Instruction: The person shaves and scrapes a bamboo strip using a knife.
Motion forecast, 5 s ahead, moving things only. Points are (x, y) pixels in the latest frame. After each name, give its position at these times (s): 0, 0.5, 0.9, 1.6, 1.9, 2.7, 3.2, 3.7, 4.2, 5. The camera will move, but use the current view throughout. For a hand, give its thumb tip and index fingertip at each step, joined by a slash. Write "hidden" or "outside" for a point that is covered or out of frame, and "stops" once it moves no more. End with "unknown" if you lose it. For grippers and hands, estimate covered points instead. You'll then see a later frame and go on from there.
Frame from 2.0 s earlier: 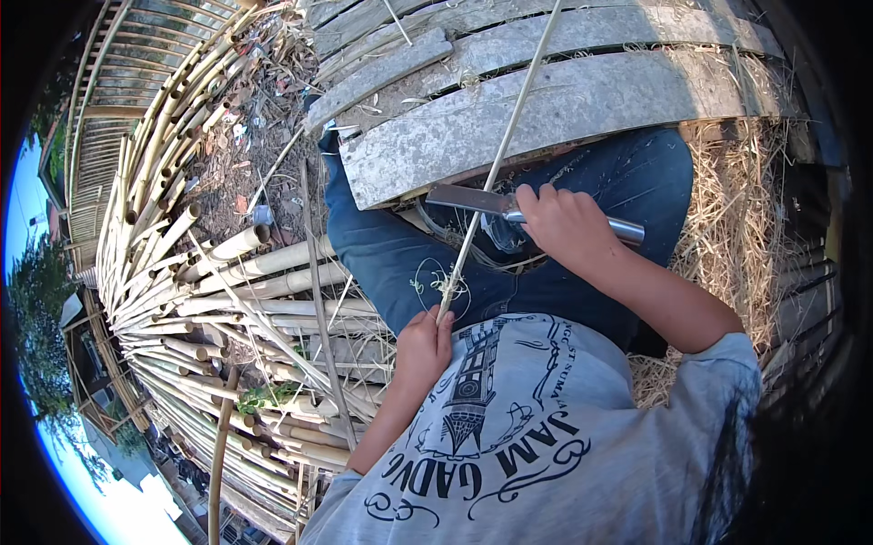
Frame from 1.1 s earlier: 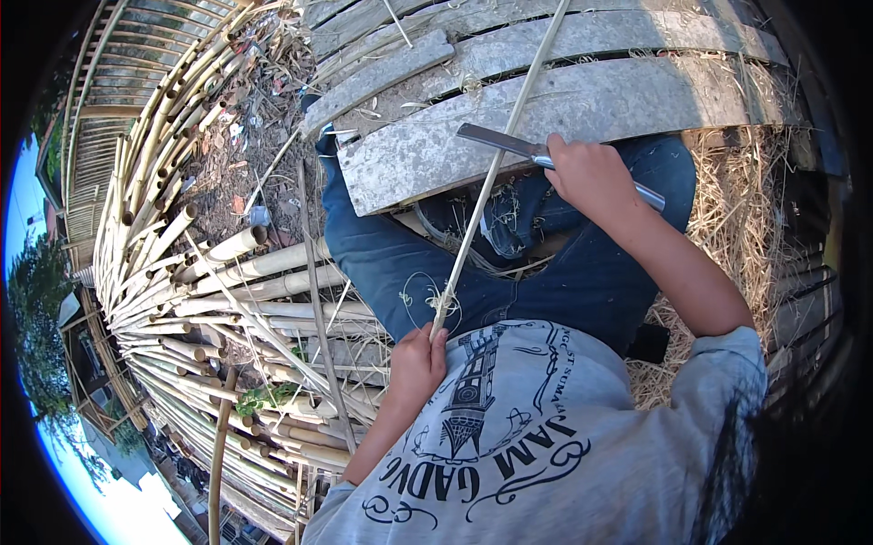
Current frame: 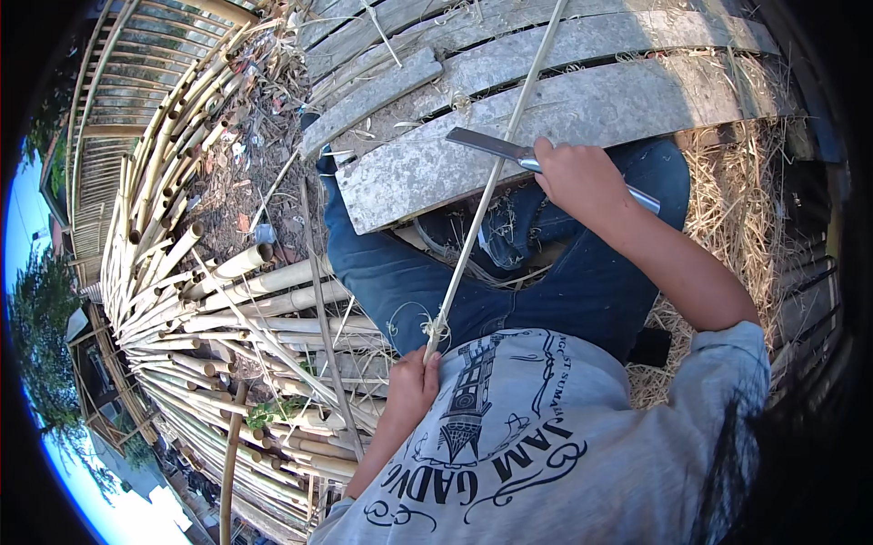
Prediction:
steel knife with metal handle: (525, 157) (526, 153) (525, 151) (526, 158) (522, 169) (534, 143) (512, 204) (545, 138) (544, 128) (562, 128)
long thin bamboo strip: (495, 172) (487, 171) (489, 170) (493, 174) (492, 177) (490, 170) (491, 183) (496, 162) (498, 156) (513, 153)
left hand: (434, 355)/(431, 360) (426, 365)/(422, 371) stops
right hand: (540, 179)/(550, 160) (541, 174)/(551, 156) (550, 156)/(553, 154) (547, 171)/(552, 163) (541, 186)/(550, 168) (559, 143)/(563, 142) (542, 188)/(545, 185) (568, 146)/(572, 145) (565, 135)/(572, 128) (578, 149)/(588, 134)

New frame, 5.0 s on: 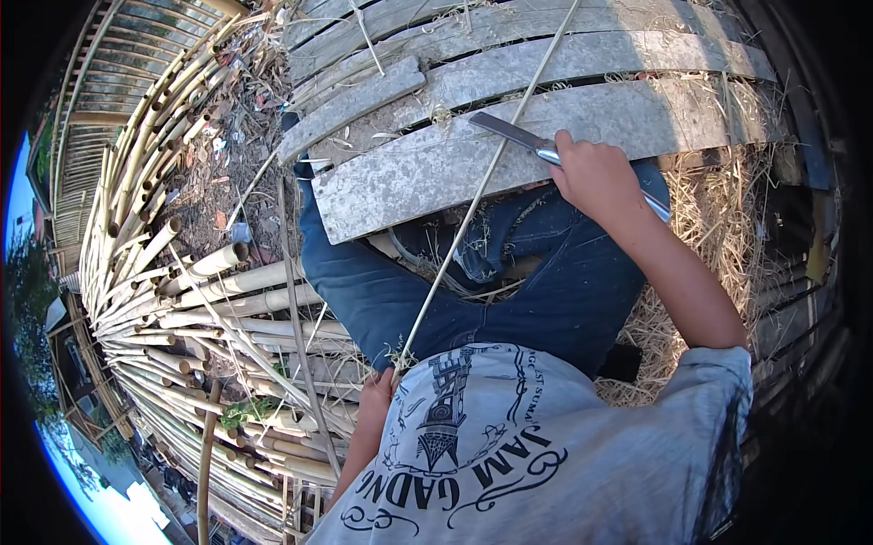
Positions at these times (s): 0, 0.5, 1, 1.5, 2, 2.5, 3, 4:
steel knife with metal handle: (544, 147) (541, 139) (563, 100) (544, 128) (565, 126) (564, 134) (559, 152) (561, 177)
long thin bamboo strip: (492, 166) (476, 158) (486, 154) (496, 153) (514, 157) (515, 169) stops
left hand: (399, 379)/(393, 376) (371, 361)/(369, 359) (357, 353)/(356, 358) (366, 349)/(362, 356) (365, 346)/(362, 352) (373, 344)/(367, 350) stops
right hand: (559, 169)/(570, 155) (545, 160)/(555, 169) (562, 105)/(565, 124) (546, 132)/(551, 152) (566, 133)/(569, 154) (565, 140)/(568, 159) (558, 160)/(562, 179) (563, 184)/(561, 202)

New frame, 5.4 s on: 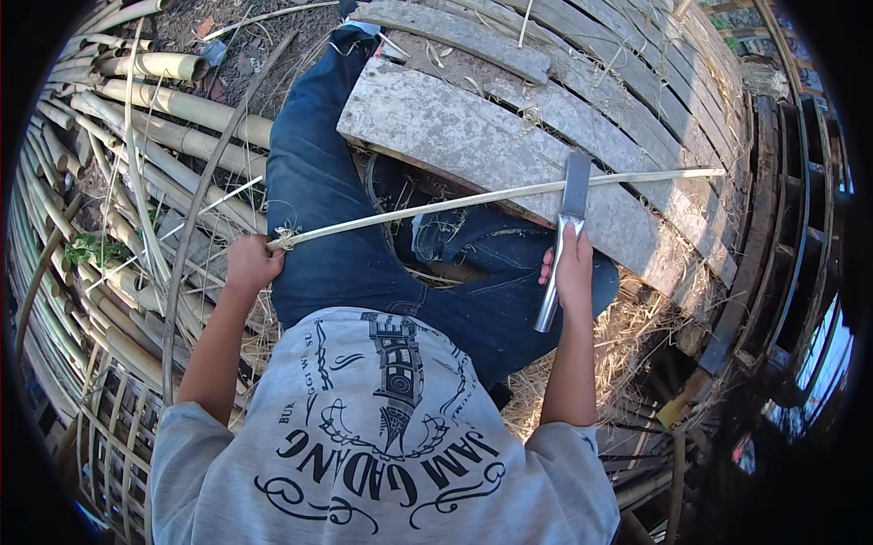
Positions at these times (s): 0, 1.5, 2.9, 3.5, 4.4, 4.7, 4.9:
steel knife with metal handle: (572, 218) (526, 221) (553, 221) (536, 222) (496, 225) (530, 218) (492, 226)
long thin bamboo strip: (502, 195) (483, 193) (483, 193) (488, 192) (492, 181) stops
right hand: (570, 221)/(557, 228) (523, 229)/(514, 238) (551, 225)/(535, 235) (533, 228)/(516, 237) (493, 234)/(491, 246) (523, 224)/(513, 235) (490, 232)/(484, 244)

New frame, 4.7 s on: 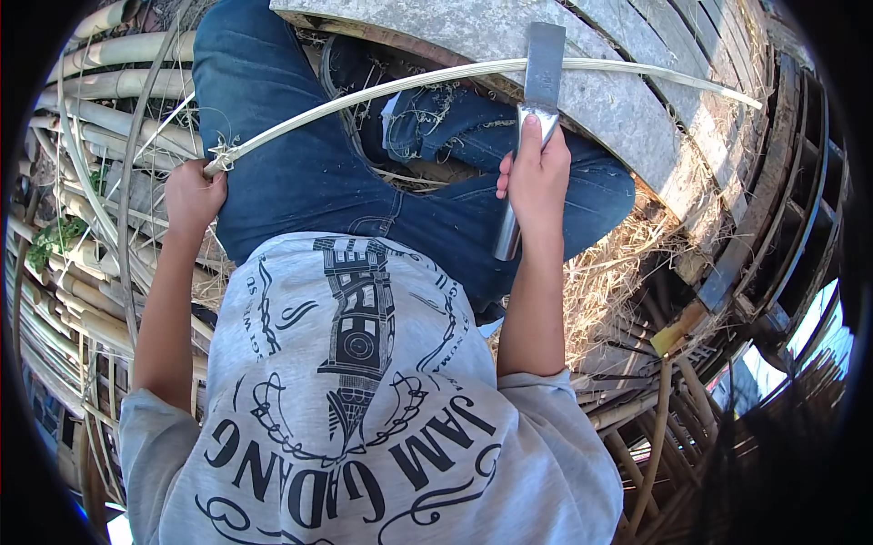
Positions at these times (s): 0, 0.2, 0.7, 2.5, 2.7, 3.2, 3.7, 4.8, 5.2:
steel knife with metal handle: (539, 109) (489, 116) (506, 115) (552, 104) (585, 101) (587, 95) (539, 96) (544, 103) (493, 104)
long thin bamboo strip: (483, 68) (484, 66) (475, 68) (501, 67) (503, 67) (503, 68) (504, 70) (508, 67) (514, 66)
left hand: (216, 172)/(210, 171) (216, 172)/(210, 170) (217, 170)/(210, 170) (287, 134)/(252, 152) (294, 132)/(257, 151) (292, 132)/(259, 146) (295, 131)/(258, 150) (295, 132)/(262, 142) (300, 130)/(261, 144)
right hand: (531, 116)/(515, 129) (487, 123)/(478, 139) (496, 124)/(486, 140) (544, 108)/(527, 125) (575, 103)/(557, 122) (576, 100)/(557, 117) (532, 104)/(515, 121) (522, 109)/(504, 122) (489, 113)/(476, 124)

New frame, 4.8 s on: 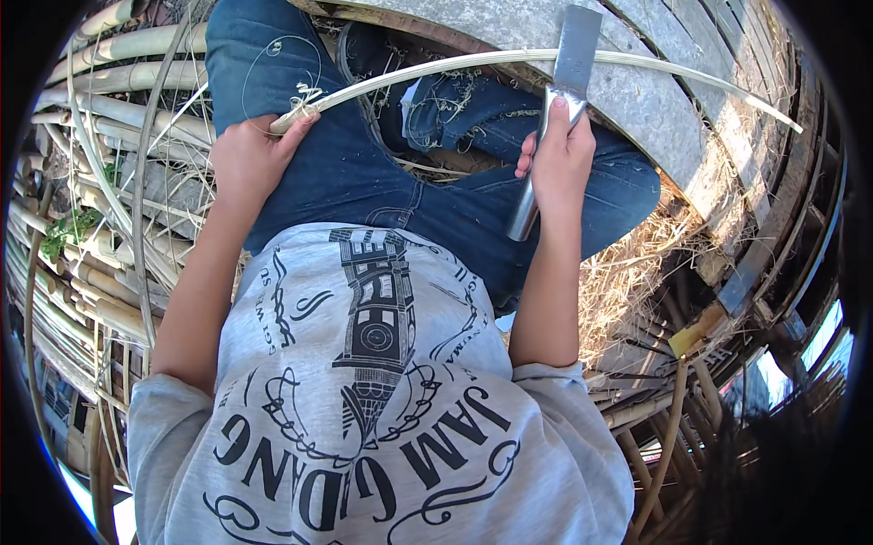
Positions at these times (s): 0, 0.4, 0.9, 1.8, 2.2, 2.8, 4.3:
steel knife with metal handle: (567, 91) (514, 92) (505, 87) (513, 95) (599, 103) (596, 97) (508, 88)
long thin bamboo strip: (529, 54) (536, 54) (529, 53) (542, 57) (544, 58) (547, 53) (544, 49)
left hand: (310, 121)/(277, 131) (315, 118)/(276, 134) (316, 116)/(273, 142) (301, 116)/(284, 119) (304, 111)/(287, 118) (307, 109)/(287, 117) (312, 106)/(301, 108)
right hand: (545, 98)/(526, 111) (511, 101)/(497, 112) (502, 96)/(496, 105) (504, 105)/(503, 125) (588, 104)/(573, 118) (580, 100)/(563, 112) (498, 96)/(486, 108)

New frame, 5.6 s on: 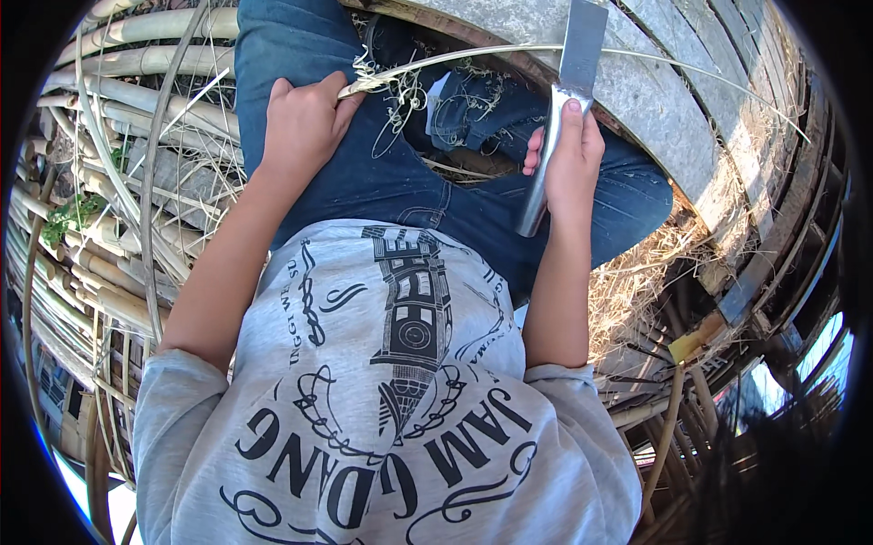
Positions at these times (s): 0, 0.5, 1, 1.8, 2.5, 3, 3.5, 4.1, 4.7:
steel knife with metal handle: (573, 91) (521, 90) (517, 86) (502, 80) (471, 88) (464, 91) (447, 96) (432, 101) (427, 106)
long thin bamboo strip: (557, 48) (563, 43) (559, 31) (560, 26) (559, 22) (565, 27) (560, 25) (561, 22) (554, 25)
right hand: (562, 99)/(540, 109) (525, 99)/(512, 109) (517, 95)/(505, 113) (510, 90)/(498, 105) (476, 97)/(470, 112) (467, 100)/(455, 123) (445, 108)/(442, 122) (431, 109)/(427, 129) (426, 112)/(421, 136)

